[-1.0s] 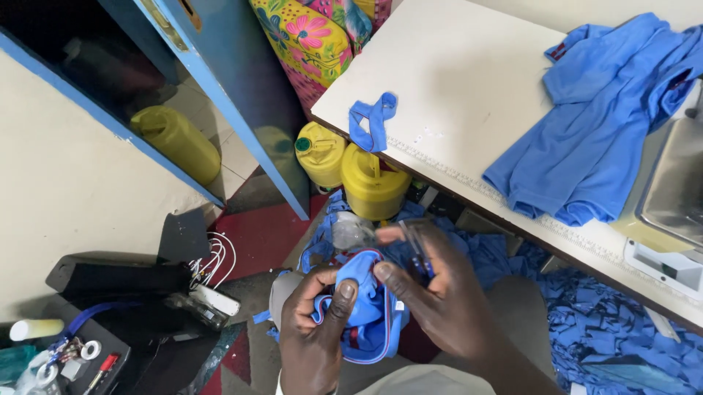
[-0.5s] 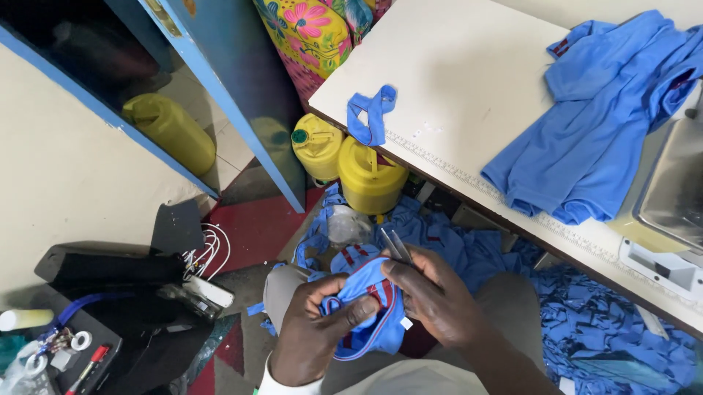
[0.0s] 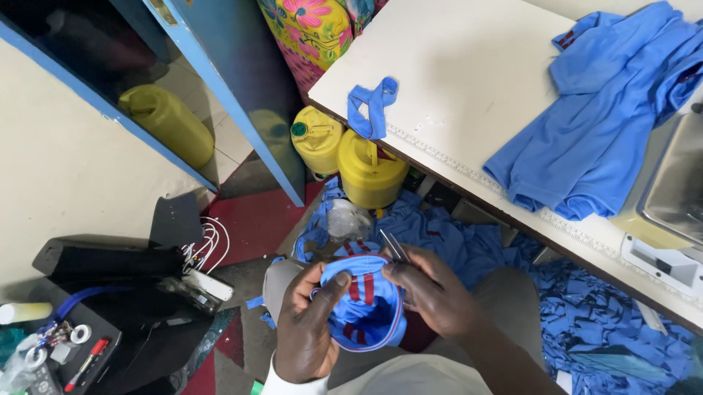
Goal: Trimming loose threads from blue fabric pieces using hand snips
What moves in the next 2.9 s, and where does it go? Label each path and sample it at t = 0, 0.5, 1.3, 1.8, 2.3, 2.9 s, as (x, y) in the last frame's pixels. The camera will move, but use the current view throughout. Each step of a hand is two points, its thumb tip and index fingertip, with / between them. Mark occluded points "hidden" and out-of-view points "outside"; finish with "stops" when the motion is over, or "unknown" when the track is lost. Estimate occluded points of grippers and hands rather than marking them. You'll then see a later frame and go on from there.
blue garment with red stripes: (362, 298) (351, 282) (350, 280) (355, 280) (352, 275) (353, 272)
metal thread snips: (395, 252) (386, 274) (383, 283) (385, 280) (383, 271) (385, 270)
left hand: (343, 274)/(338, 267) (340, 267)/(331, 282) (340, 267)/(330, 287) (353, 266)/(352, 284) (341, 261)/(337, 276) (345, 260)/(337, 277)
right hand: (389, 267)/(381, 259) (388, 283)/(366, 275) (371, 289)/(369, 320) (377, 288)/(357, 294) (371, 274)/(375, 312) (377, 275)/(361, 294)

